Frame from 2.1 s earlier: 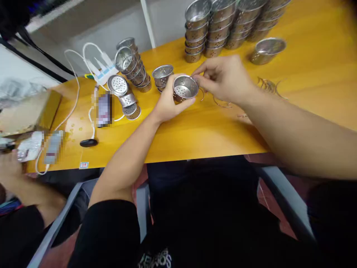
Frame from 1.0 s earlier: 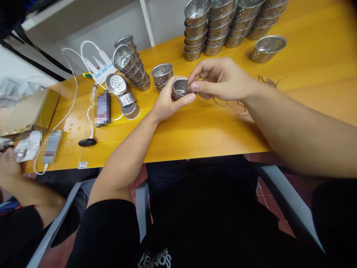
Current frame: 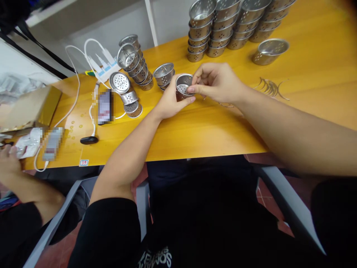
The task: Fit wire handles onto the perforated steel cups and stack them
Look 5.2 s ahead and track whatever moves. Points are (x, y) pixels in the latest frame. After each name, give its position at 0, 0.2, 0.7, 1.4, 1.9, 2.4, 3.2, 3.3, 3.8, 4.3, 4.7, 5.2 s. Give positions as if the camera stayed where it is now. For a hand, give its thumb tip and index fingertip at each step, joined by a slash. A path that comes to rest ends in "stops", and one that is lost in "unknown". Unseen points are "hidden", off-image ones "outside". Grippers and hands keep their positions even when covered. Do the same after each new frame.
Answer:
perforated steel cup: (185, 86) (187, 87) (186, 86) (166, 62) (159, 63) stops
perforated steel cup: (271, 52) (271, 52) (271, 52) (271, 52) (271, 52) (271, 52) (271, 52) (271, 52) (265, 51) (262, 50) (201, 79) (181, 84)
curved wire handle: (186, 90) (194, 82) (195, 80) (168, 41) (159, 49) hidden hidden hidden hidden hidden hidden hidden
left hand: (193, 100)/(188, 75) (193, 100)/(188, 72) (192, 99)/(186, 71) (181, 77)/(158, 46) (168, 72)/(152, 49) unknown
right hand: (187, 95)/(192, 85) (192, 81)/(197, 74) (194, 87)/(194, 84) (199, 82)/(193, 56) (194, 85)/(189, 76) (192, 88)/(186, 83) (192, 91)/(188, 89) (193, 91)/(189, 90) (235, 38)/(235, 33) (242, 59)/(262, 37) (191, 91)/(194, 68) (216, 86)/(219, 78)

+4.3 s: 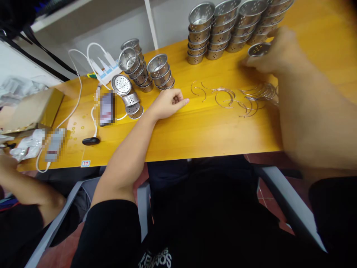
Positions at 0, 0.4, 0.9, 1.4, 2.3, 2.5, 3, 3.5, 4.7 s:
perforated steel cup: (259, 53) (201, 81) (182, 86) (184, 88) (183, 86) (183, 87) (185, 89) (185, 88) (189, 90)
curved wire handle: hidden hidden hidden (213, 82) (213, 82) (207, 75) (201, 74) (199, 75) (193, 80)
left hand: (187, 102)/(180, 105) (194, 108)/(191, 77) (187, 97)/(181, 76) (191, 99)/(183, 83) (187, 101)/(181, 79) (187, 101)/(181, 79) (191, 101)/(186, 76) (192, 100)/(186, 75) (196, 104)/(188, 77)
right hand: (240, 61)/(259, 41) (191, 93)/(194, 71) (215, 88)/(218, 80) (222, 91)/(220, 91) (215, 80)/(214, 79) (210, 78)/(207, 78) (195, 80)/(202, 77) (193, 78)/(201, 77) (186, 82)/(193, 82)

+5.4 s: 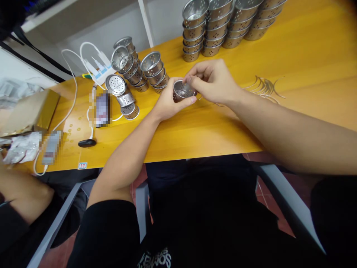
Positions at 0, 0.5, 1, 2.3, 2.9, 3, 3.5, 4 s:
perforated steel cup: (184, 91) (181, 91) (181, 92) (176, 84) (139, 48) (143, 47) (151, 57) (149, 57)
curved wire handle: (185, 83) (182, 92) (182, 92) (179, 70) (139, 26) (144, 27) hidden hidden
left hand: (192, 102)/(186, 82) (190, 104)/(183, 83) (189, 104)/(183, 83) (185, 98)/(175, 66) (143, 57)/(118, 36) (150, 58)/(127, 32) (156, 68)/(147, 45) (171, 76)/(167, 66)
right hand: (179, 82)/(185, 85) (183, 97)/(189, 90) (181, 97)/(188, 93) (188, 93)/(184, 71) (186, 90)/(182, 79) (185, 92)/(182, 80) (184, 97)/(181, 85) (186, 92)/(184, 79)

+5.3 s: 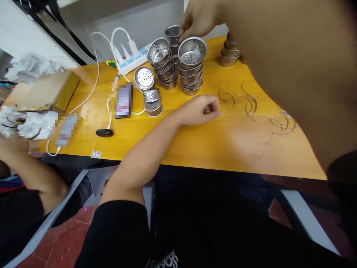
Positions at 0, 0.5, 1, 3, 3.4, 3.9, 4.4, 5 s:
stack of perforated steel cups: (175, 54) (213, 61) (229, 71) (271, 60) stops
perforated steel cup: (173, 34) (213, 37) (242, 44) hidden (216, 82) (209, 85) stops
curved wire handle: hidden hidden hidden hidden hidden (247, 91) (246, 91) (252, 81)
left hand: (220, 114)/(215, 116) (215, 108)/(214, 107) (205, 101)/(205, 93) (199, 95)/(198, 79) (218, 100)/(211, 69) (208, 100)/(205, 75) stops
right hand: (182, 44)/(182, 41) (214, 53)/(221, 53) (242, 61)/(246, 60) unknown

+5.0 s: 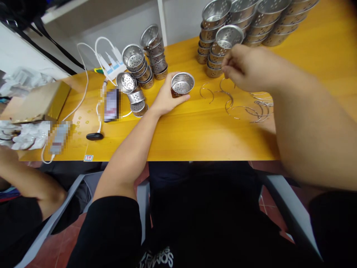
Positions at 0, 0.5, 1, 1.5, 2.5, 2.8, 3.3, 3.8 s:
curved wire handle: (225, 77) (205, 77) (202, 75) (197, 76) (191, 85) (190, 89) (189, 89) (194, 81)
left hand: (189, 98)/(182, 75) (187, 96)/(179, 70) (193, 96)/(182, 73) (199, 99)/(189, 73) (196, 96)/(190, 82) (197, 103)/(191, 79) (198, 102)/(190, 81) (197, 98)/(186, 75)
right hand: (226, 71)/(221, 69) (198, 80)/(201, 76) (197, 76)/(201, 79) (189, 78)/(193, 77) (191, 91)/(194, 86) (192, 90)/(199, 85) (190, 91)/(198, 88) (194, 82)/(196, 84)

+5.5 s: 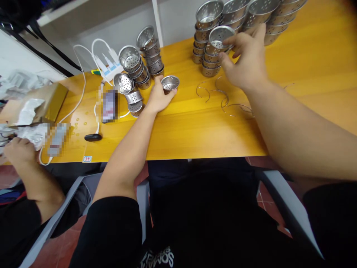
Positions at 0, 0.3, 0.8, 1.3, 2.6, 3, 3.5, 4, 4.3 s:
perforated steel cup: (170, 84) (168, 84) (165, 82) (162, 79) stops
perforated steel cup: (220, 39) (224, 38) (219, 27) (184, 78) (187, 87) (184, 85) (182, 85) (183, 80) (182, 85)
curved wire handle: hidden hidden hidden hidden (246, 89) (231, 79) (215, 71) (200, 76) (197, 76)
left hand: (177, 92)/(165, 77) (173, 92)/(163, 75) (167, 89)/(158, 68) (191, 95)/(182, 65) (194, 102)/(187, 81) (191, 99)/(184, 75) (194, 100)/(184, 74) (190, 92)/(182, 65) (192, 98)/(184, 75)
right hand: (216, 58)/(219, 45) (220, 58)/(223, 50) (213, 57)/(218, 49) (189, 94)/(185, 86) (246, 90)/(254, 90) (236, 82)/(235, 79) (214, 79)/(215, 75) (194, 80)/(198, 78) (189, 77)/(197, 78)

